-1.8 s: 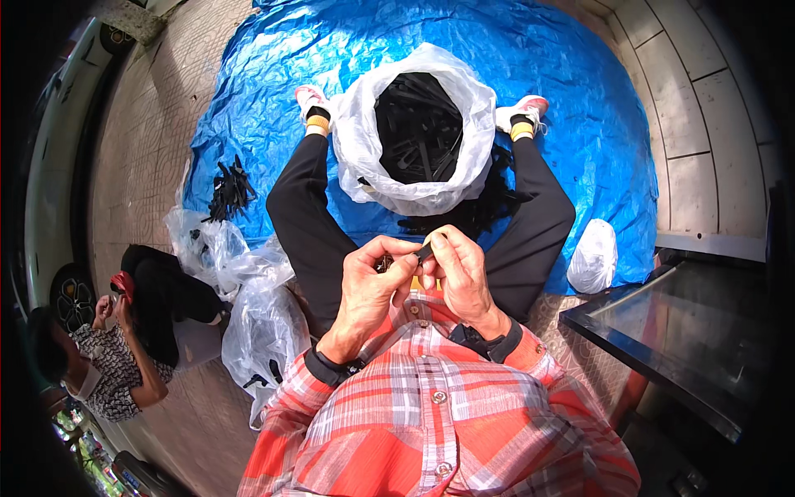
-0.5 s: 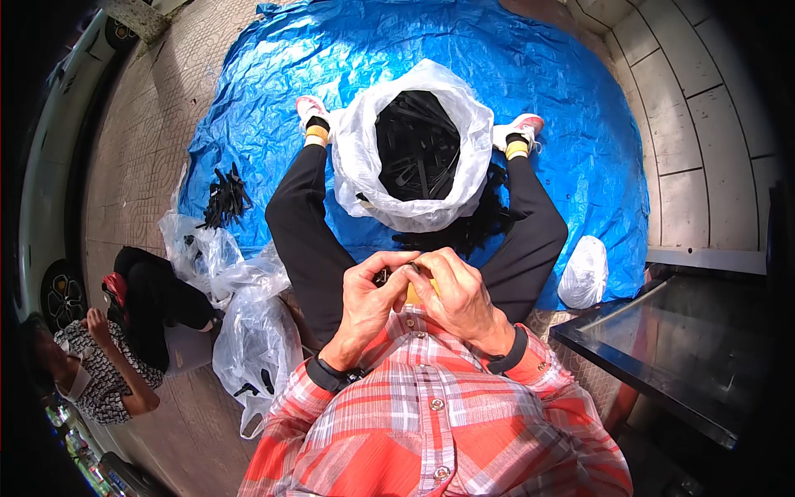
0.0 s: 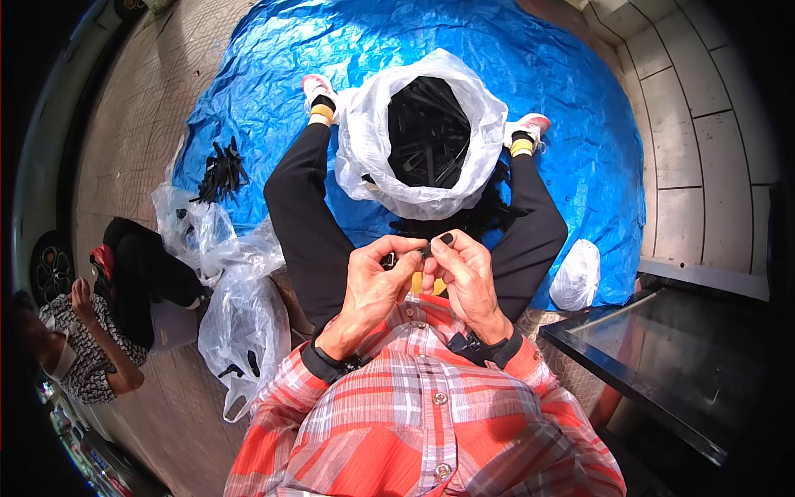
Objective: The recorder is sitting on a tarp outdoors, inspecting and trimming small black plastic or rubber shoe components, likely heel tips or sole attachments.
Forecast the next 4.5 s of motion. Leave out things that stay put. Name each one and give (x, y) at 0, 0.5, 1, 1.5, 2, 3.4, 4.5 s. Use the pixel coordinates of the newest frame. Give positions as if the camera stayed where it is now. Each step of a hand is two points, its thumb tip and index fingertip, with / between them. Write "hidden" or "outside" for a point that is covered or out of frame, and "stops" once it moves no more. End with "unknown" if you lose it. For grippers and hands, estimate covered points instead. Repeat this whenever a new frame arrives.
black strap: (430, 247) (428, 255) (415, 256) (408, 261) (421, 249) (399, 260) (410, 271)
bunch of small metal buckles: (389, 261) (390, 264) (378, 265) (373, 265) (388, 271) (374, 264) (383, 271)
left hand: (419, 254)/(423, 247) (418, 254)/(422, 249) (404, 254)/(416, 246) (402, 257)/(409, 245) (397, 244)/(409, 244) (401, 270)/(399, 257) (417, 280)/(414, 264)
right hand: (438, 242)/(433, 254) (425, 260)/(427, 259) (423, 287)/(419, 262) (415, 265)/(420, 250) (440, 248)/(435, 252) (414, 255)/(400, 253) (416, 264)/(411, 274)

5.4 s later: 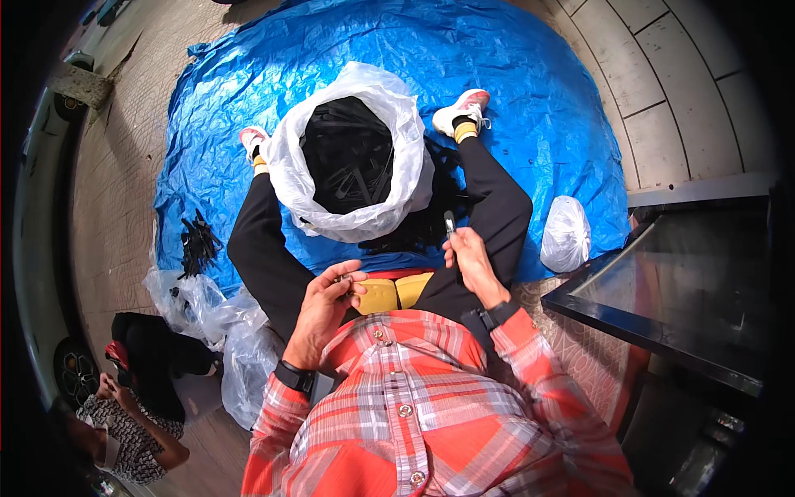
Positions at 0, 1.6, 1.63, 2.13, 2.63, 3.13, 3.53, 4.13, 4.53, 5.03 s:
black strap: hidden (360, 277) (360, 277) (350, 287) (348, 305) (345, 303) (344, 294) (342, 281) (360, 275) (360, 281)
bunch of small metal buckles: (343, 281) (325, 280) (325, 280) (318, 290) (332, 312) (329, 315) (325, 310) (318, 303) (332, 291) (329, 296)
left hand: (346, 277)/(356, 267) (328, 273)/(335, 263) (327, 272)/(334, 263) (336, 290)/(337, 272) (355, 312)/(355, 292) (357, 311)/(358, 297) (366, 293)/(362, 282) (337, 289)/(339, 279) (350, 279)/(355, 270) (350, 287)/(354, 279)
right hand: (447, 232)/(442, 235) (369, 284)/(365, 275) (369, 284)/(365, 275) (365, 292)/(359, 285) (365, 306)/(373, 315) (366, 309)/(373, 317) (359, 294)/(365, 285) (346, 265)/(346, 276) (362, 262)/(362, 270) (364, 264)/(362, 281)

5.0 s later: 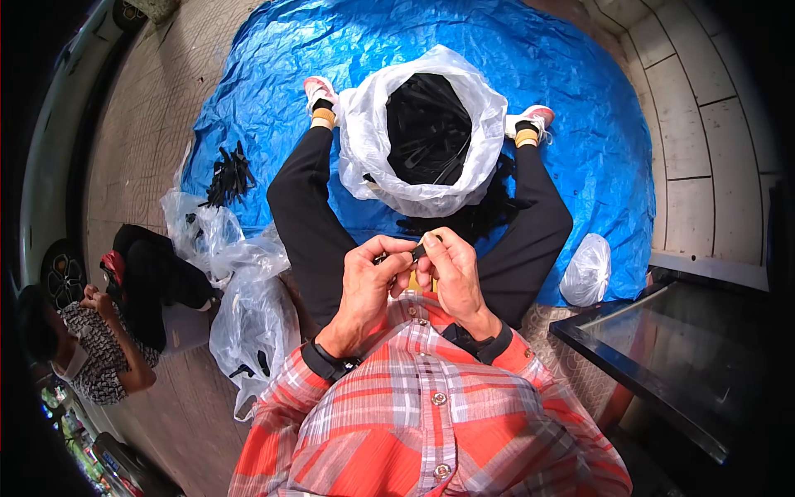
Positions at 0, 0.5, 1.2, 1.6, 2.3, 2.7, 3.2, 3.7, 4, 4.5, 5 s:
black strap: (419, 251) (417, 256) hidden hidden hidden hidden hidden (392, 236) (363, 237) (414, 251) (426, 252)
bunch of small metal buckles: (381, 258) (378, 264) hidden hidden hidden hidden hidden (363, 247) (343, 245) (391, 259) (389, 262)
left hand: (407, 255)/(413, 248) (410, 260)/(412, 254) (392, 233)/(405, 233) (309, 254)/(316, 248) (294, 278)/(300, 274) (300, 279)/(306, 275) (281, 298)/(285, 295) (385, 261)/(391, 237) (376, 251)/(378, 236) (424, 263)/(420, 245) (441, 266)/(438, 251)
right hand: (430, 236)/(420, 252) (426, 242)/(420, 256) (405, 258)/(394, 242) (323, 266)/(309, 240) (351, 230)/(356, 232) (394, 169)/(397, 173) (396, 228)/(396, 231) (405, 242)/(405, 241) (387, 245)/(382, 235) (436, 246)/(435, 246) (449, 247)/(443, 246)

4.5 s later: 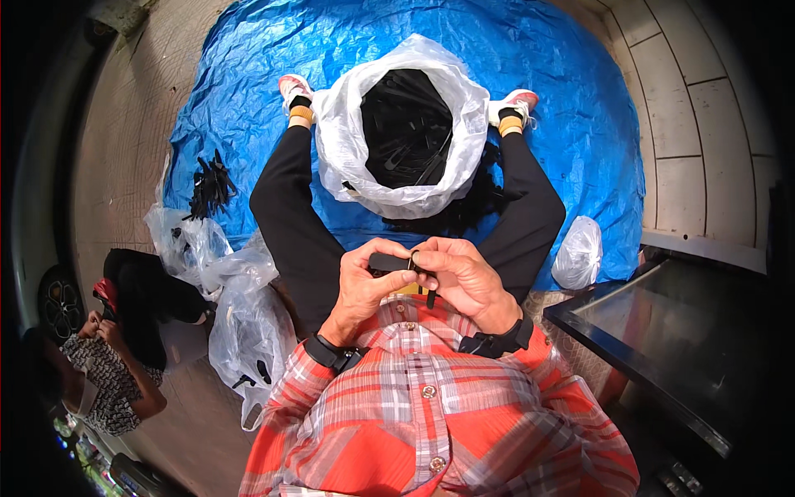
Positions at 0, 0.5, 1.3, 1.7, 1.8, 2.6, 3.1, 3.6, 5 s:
black strap: (400, 263) (412, 263) (389, 270) (395, 273) (398, 274) (403, 284) (389, 280) (400, 269) hidden
left hand: (411, 275)/(406, 256) (428, 278)/(424, 262) (413, 278)/(402, 261) (415, 281)/(403, 263) (414, 285)/(404, 264) (417, 298)/(414, 278) (406, 294)/(405, 271) (413, 280)/(420, 271) (372, 273)/(379, 263)
right hand: (422, 258)/(421, 257) (435, 258)/(429, 257) (413, 269)/(412, 260) (418, 267)/(415, 266) (421, 274)/(419, 272) (429, 290)/(433, 287) (408, 288)/(406, 269) (424, 268)/(434, 267) (414, 152)/(409, 141)

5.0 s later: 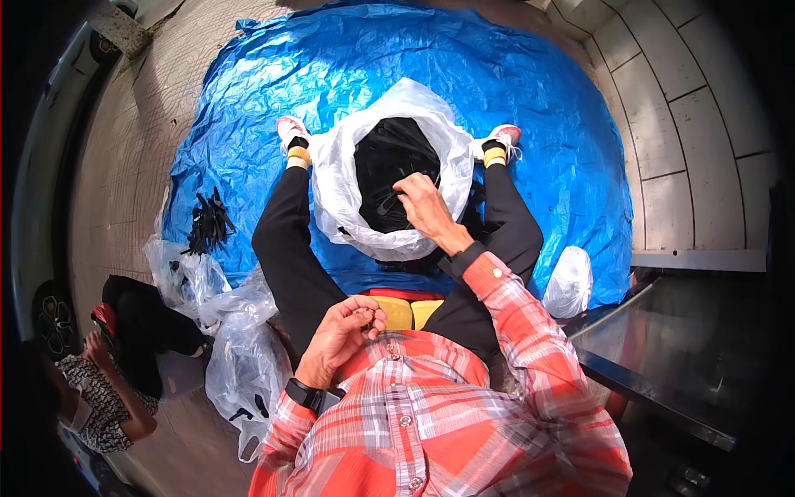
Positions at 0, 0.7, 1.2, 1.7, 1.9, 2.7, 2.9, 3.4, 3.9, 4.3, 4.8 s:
black strap: hidden (428, 231) (408, 293) (397, 307) (394, 307) (383, 314) (384, 324) (383, 302) (402, 293) (404, 305) (407, 309)
bunch of small metal buckles: (366, 322) (369, 278) (369, 302) (371, 301) (368, 315) (357, 317) (358, 326) (363, 309) (367, 309) stops
left hand: (367, 312)/(374, 303) (379, 275)/(386, 260) (372, 282)/(385, 291) (374, 290)/(381, 282) (376, 293)/(386, 284) (388, 326)/(387, 309) (393, 336)/(391, 316) (394, 303)/(387, 296) (398, 302)/(393, 294) (395, 305)/(394, 302) (394, 310)/(396, 306)
right hand: (406, 198)/(402, 187) (429, 241)/(424, 224) (417, 301)/(412, 294) (406, 315)/(400, 309) (405, 316)/(398, 310) (405, 320)/(401, 322) (404, 326)/(406, 334) (385, 316)/(397, 298) (410, 280)/(403, 293) (407, 295)/(409, 299) (416, 294)/(407, 306)

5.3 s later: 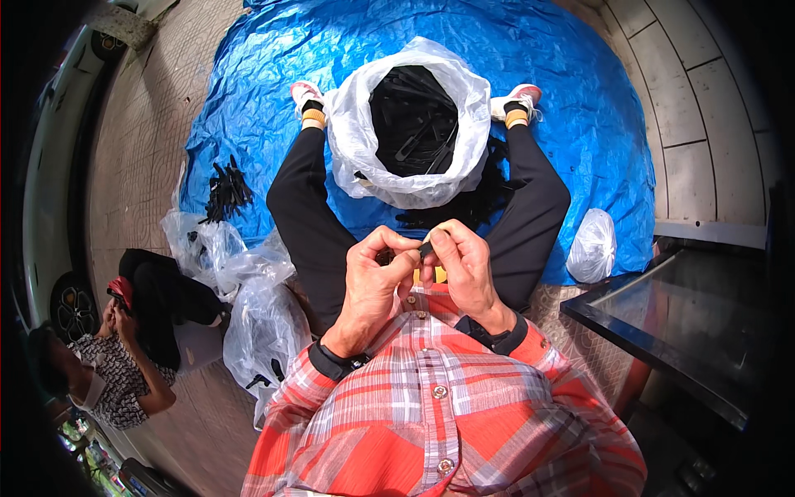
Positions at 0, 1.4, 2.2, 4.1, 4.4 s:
black strap: (426, 248) (415, 242) (405, 256) hidden hidden
bunch of small metal buckles: (384, 257) (349, 247) (381, 262) (385, 264) (368, 254)
left hand: (416, 251)/(414, 249) (380, 240)/(384, 219) (414, 265)/(411, 248) (384, 245)/(399, 242) (369, 230)/(380, 232)
right hand: (434, 235)/(426, 248) (434, 244)/(426, 246) (421, 245)/(418, 250) (459, 155)/(452, 140) (427, 139)/(420, 132)

